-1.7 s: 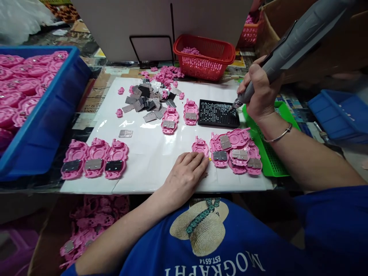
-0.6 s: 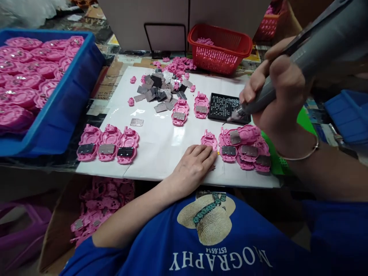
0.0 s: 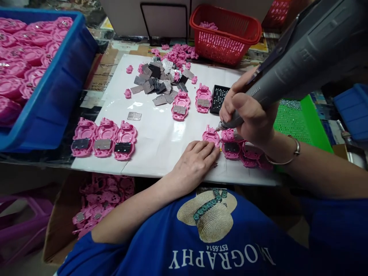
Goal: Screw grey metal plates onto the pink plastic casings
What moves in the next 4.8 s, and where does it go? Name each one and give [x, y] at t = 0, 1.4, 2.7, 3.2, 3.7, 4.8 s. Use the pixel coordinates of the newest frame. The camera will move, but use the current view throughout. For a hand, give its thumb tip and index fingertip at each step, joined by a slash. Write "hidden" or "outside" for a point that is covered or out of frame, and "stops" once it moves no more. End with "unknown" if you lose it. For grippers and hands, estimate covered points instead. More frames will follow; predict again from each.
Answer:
grey electric screwdriver: [296, 65] outside [338, 35] [280, 54] [272, 60] [273, 60]
pink casing with grey plate: [210, 141] [230, 163] stops
pink casing with grey plate: [203, 99] [204, 107] [210, 134] stops
left hand: [215, 161]/[220, 149] [203, 122]/[206, 120] [212, 152]/[216, 143] stops
right hand: [230, 97]/[236, 93] [290, 36]/[295, 32] [299, 27]/[297, 24] [228, 67]/[237, 63] [226, 72]/[232, 65] [210, 93]/[222, 92]

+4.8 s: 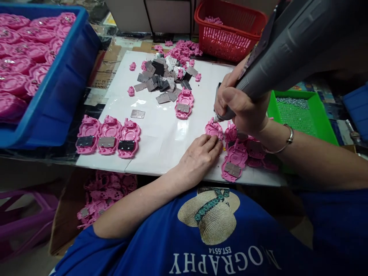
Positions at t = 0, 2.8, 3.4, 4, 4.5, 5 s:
grey electric screwdriver: [287, 55] hidden hidden [295, 50] [263, 64] [261, 61]
pink casing with grey plate: [213, 135] [213, 138] [222, 166] [204, 139] stops
right hand: [218, 90]/[229, 90] outside [334, 47]/[293, 34] [231, 73]/[242, 59] [215, 79]/[225, 70] [211, 82]/[220, 81]

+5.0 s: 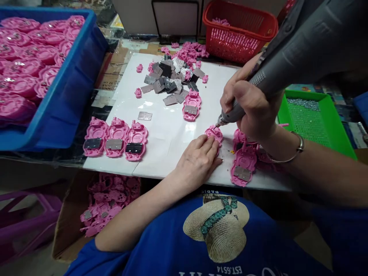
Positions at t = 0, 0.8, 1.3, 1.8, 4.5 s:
grey electric screwdriver: [290, 61] outside outside hidden hidden
pink casing with grey plate: [213, 140] [213, 142] [215, 147] [215, 147] [205, 142]
right hand: [234, 83]/[237, 83] outside unknown

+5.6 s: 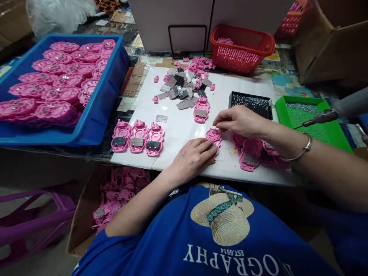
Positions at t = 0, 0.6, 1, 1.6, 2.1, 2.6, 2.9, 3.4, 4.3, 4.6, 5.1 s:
right hand: [217, 126]/[214, 128] [211, 127]/[216, 130] [210, 127]/[213, 130] [212, 127]/[215, 130] [211, 126]/[212, 129] [213, 130]/[213, 129] [212, 128]/[212, 130] [212, 129]/[212, 130] [217, 139]/[217, 140] [217, 132]/[215, 131] [214, 133]/[215, 135]

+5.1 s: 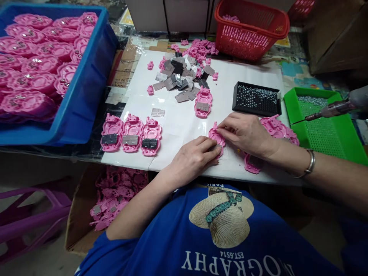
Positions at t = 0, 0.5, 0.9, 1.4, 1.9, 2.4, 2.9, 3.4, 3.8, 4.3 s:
grey electric screwdriver: [354, 102] [354, 102] [354, 102] [354, 102] outside [317, 61] [301, 66] [302, 55] outside outside
pink casing with grey plate: [216, 141] [216, 141] [216, 142] [217, 141] [225, 141] [224, 141] [225, 140] [225, 141] [226, 141] [229, 138]
left hand: [219, 160]/[222, 151] [220, 160]/[222, 150] [220, 160]/[223, 151] [221, 161]/[224, 151] [232, 159]/[233, 151] [234, 160]/[234, 150] [234, 160]/[235, 149] [235, 160]/[235, 150] [233, 159]/[236, 150] [234, 158]/[240, 148]

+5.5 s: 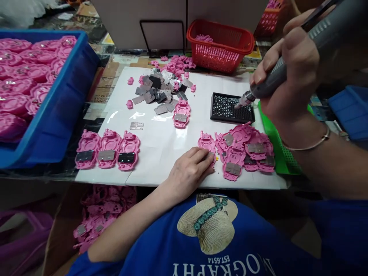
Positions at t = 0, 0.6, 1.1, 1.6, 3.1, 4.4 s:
grey electric screwdriver: hidden [255, 89] [274, 74] hidden [316, 40] [278, 54]
pink casing with grey plate: [206, 148] [206, 149] [206, 148] [225, 143] [234, 135] [234, 135]
pink casing with grey plate: [182, 114] [182, 114] [182, 114] [182, 114] [204, 138] [205, 139]
left hand: [213, 169]/[216, 157] [213, 169]/[215, 157] [213, 167]/[216, 158] [245, 160]/[246, 153] [209, 155]/[211, 144] [212, 157]/[212, 146]

